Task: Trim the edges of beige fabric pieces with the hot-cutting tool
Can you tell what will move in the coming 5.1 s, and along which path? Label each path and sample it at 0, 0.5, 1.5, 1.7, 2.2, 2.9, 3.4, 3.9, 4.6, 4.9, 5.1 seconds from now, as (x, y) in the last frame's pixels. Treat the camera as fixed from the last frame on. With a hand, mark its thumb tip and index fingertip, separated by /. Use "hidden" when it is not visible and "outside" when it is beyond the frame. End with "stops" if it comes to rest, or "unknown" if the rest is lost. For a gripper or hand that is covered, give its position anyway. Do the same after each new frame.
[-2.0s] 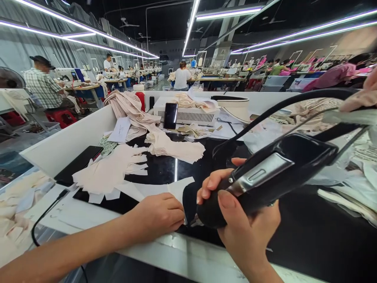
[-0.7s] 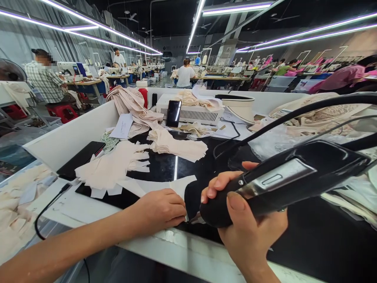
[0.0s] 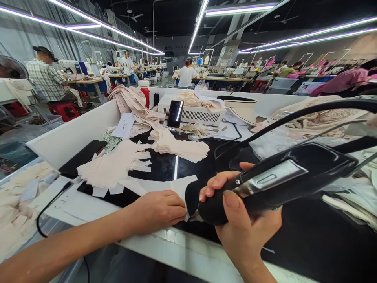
black handheld hot-cutting tool: (274, 182) (274, 182) (270, 179) (268, 177) (271, 177) (287, 172) (271, 158) (267, 156) (271, 161) (266, 162) (270, 161)
beige fabric piece: (163, 188) (163, 188) (161, 188) (162, 188) (162, 188) (163, 198) (159, 209) (157, 207) stops
left hand: (187, 217)/(185, 217) (182, 215)/(184, 219) (180, 215)/(180, 217) (181, 215)/(181, 218) (182, 215)/(181, 219) (175, 230)/(179, 226) (194, 209)/(198, 205) (191, 210)/(194, 203) (191, 210)/(196, 203) (191, 209)/(195, 204) (187, 210)/(189, 207)
right hand: (222, 184)/(242, 165) (223, 182)/(242, 165) (220, 176)/(244, 162) (220, 176)/(242, 162) (220, 176)/(242, 161) (232, 170)/(251, 163) (232, 157)/(246, 157) (228, 159)/(241, 157) (231, 161)/(245, 154) stops

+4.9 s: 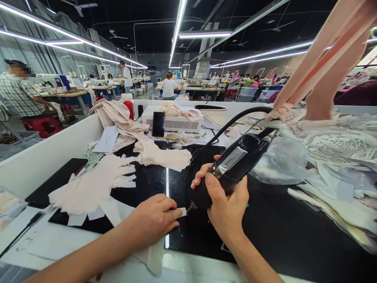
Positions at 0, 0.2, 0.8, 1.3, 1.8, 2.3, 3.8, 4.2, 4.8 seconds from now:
black handheld hot-cutting tool: (232, 167) (234, 166) (229, 160) (219, 161) (229, 161) (224, 162) (244, 180) (248, 185) (249, 187)
beige fabric piece: (141, 224) (141, 223) (143, 226) (143, 226) (143, 226) (141, 224) (145, 212) (143, 211) (141, 211)
left hand: (178, 221)/(181, 215) (174, 223)/(176, 219) (173, 221)/(175, 219) (174, 222)/(175, 219) (173, 221)/(175, 219) (173, 220)/(174, 219) (147, 227)/(163, 224) (152, 222)/(163, 225) (185, 268)/(178, 223)
right hand: (202, 170)/(214, 164) (204, 170)/(216, 164) (199, 165)/(210, 158) (192, 165)/(204, 158) (201, 164)/(211, 158) (197, 165)/(209, 159) (204, 182)/(224, 170) (205, 186)/(223, 176) (206, 186)/(225, 175)

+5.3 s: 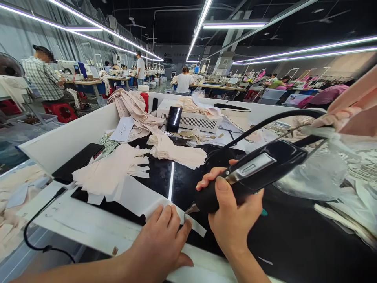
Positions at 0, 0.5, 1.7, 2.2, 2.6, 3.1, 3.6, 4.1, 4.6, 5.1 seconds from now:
black handheld hot-cutting tool: (252, 173) (240, 167) (240, 167) (231, 165) (252, 164) (284, 188) (282, 190) (287, 193) (282, 186) (261, 174)
beige fabric piece: (150, 201) (149, 201) (149, 200) (148, 199) (156, 200) (158, 211) stops
left hand: (193, 267)/(188, 219) (192, 269)/(188, 220) (191, 266)/(188, 219) (192, 265)/(188, 219) (155, 211)/(165, 218) (165, 211)/(166, 211) (184, 230)/(187, 238) (180, 223)/(184, 223) (178, 224)/(187, 224) (180, 226)/(188, 225)
right hand: (215, 172)/(228, 168) (206, 166)/(217, 168) (205, 166)/(218, 162) (201, 165)/(213, 165) (218, 163)/(231, 156) (236, 184)/(249, 172) (234, 188)/(246, 176) (235, 189)/(247, 176) (237, 183)/(249, 170) (221, 173)/(236, 164)

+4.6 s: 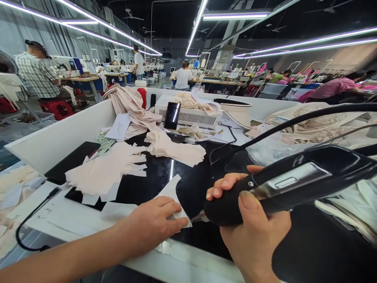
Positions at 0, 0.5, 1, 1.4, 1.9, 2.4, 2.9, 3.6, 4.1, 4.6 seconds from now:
black handheld hot-cutting tool: (286, 186) (266, 173) (254, 167) (280, 187) (281, 191) (279, 191) (277, 191) (264, 178) (256, 172) (261, 177)
beige fabric piece: (154, 211) (154, 210) (154, 211) (157, 231) (158, 235) (156, 235) (156, 236) (156, 237) (159, 238) (157, 236)
left hand: (176, 222)/(185, 222) (178, 224)/(186, 223) (180, 231)/(189, 224) (181, 235)/(183, 230) (176, 224)/(178, 220) (175, 225)/(176, 219) (175, 244)/(184, 224) (178, 246)/(184, 225) (182, 253)/(186, 225) (172, 205)/(181, 208)
right hand: (236, 183)/(249, 168) (220, 171)/(236, 161) (213, 166)/(225, 160) (226, 185)/(239, 170) (226, 187)/(240, 173) (227, 188)/(241, 174) (227, 188)/(240, 175) (215, 174)/(233, 164) (212, 171)/(226, 162) (216, 176)/(230, 165)

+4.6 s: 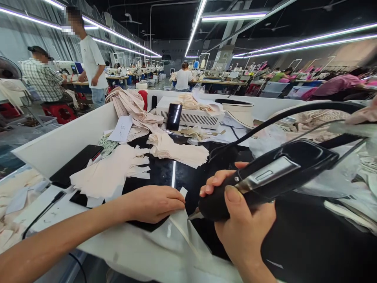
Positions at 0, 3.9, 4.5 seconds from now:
black handheld hot-cutting tool: (268, 178) (293, 150) (293, 150)
beige fabric piece: (162, 240) (178, 147) (174, 150)
left hand: (177, 208)/(186, 212) (169, 131)/(166, 133) (159, 137)/(156, 135)
right hand: (223, 179)/(236, 167) (195, 141)/(195, 142) (192, 147)/(189, 141)

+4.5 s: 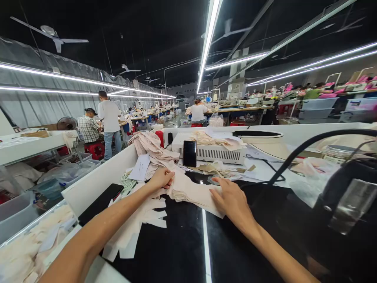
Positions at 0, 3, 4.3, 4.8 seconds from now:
black handheld hot-cutting tool: (350, 216) (350, 216) (369, 222) (280, 202)
beige fabric piece: hidden (168, 260) outside outside
left hand: (175, 175)/(172, 173) (163, 263)/(150, 267) outside outside
right hand: (212, 188)/(209, 181) (199, 265)/(208, 276) (293, 226)/(313, 213) (242, 206)/(254, 202)

